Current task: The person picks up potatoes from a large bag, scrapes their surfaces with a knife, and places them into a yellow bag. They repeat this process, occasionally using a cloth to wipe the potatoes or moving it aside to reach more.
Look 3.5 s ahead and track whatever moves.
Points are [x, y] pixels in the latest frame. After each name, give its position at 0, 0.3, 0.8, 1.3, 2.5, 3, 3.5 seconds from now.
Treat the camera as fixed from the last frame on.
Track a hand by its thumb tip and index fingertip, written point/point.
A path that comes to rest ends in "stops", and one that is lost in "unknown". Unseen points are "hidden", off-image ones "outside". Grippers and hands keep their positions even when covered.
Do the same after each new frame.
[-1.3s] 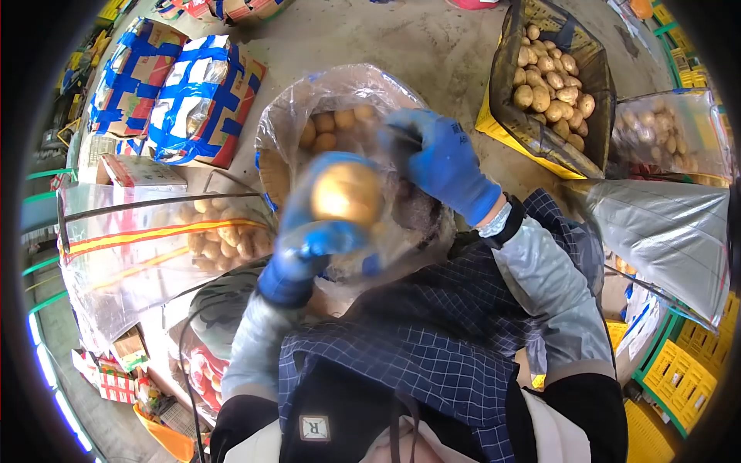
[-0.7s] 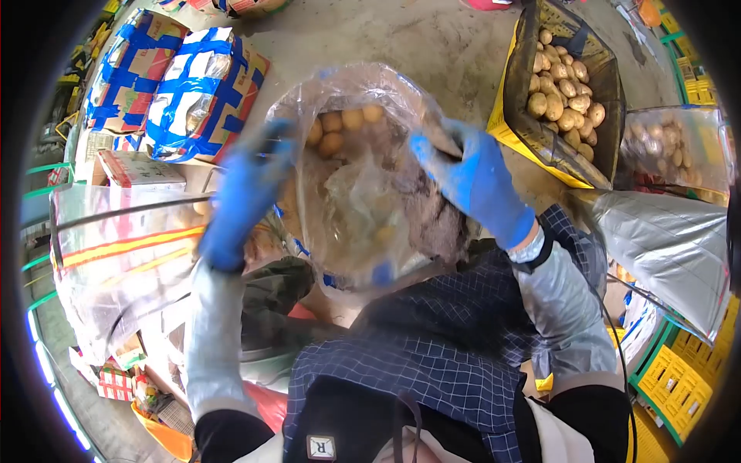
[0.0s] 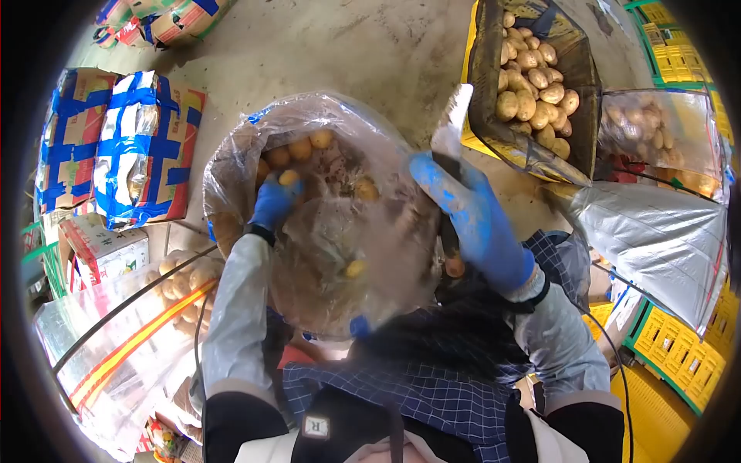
oval golden potato: [289, 179] [283, 215] [294, 298] [267, 335] hidden hidden hidden
long yellow potato: [261, 168] [261, 168] [261, 168] [261, 168] hidden [267, 307] [313, 353]
knife: [450, 130] [471, 141] [346, 358] [395, 219] [425, 175] [424, 191] hidden
dirty brown cloth: [401, 245] [391, 227] [339, 300] [377, 275] [391, 198] [383, 235] [296, 248]
left hand: [298, 182]/[292, 178] [267, 238]/[285, 193] [284, 346]/[299, 292] [226, 390]/[246, 314] [273, 182]/[268, 170] [294, 322]/[260, 243] [249, 306]/[323, 285]
right hand: [419, 171]/[410, 165] [427, 187]/[417, 171] [332, 347]/[324, 316] [359, 279]/[355, 243] [380, 221]/[385, 171] [367, 264]/[371, 203] [325, 341]/[314, 289]

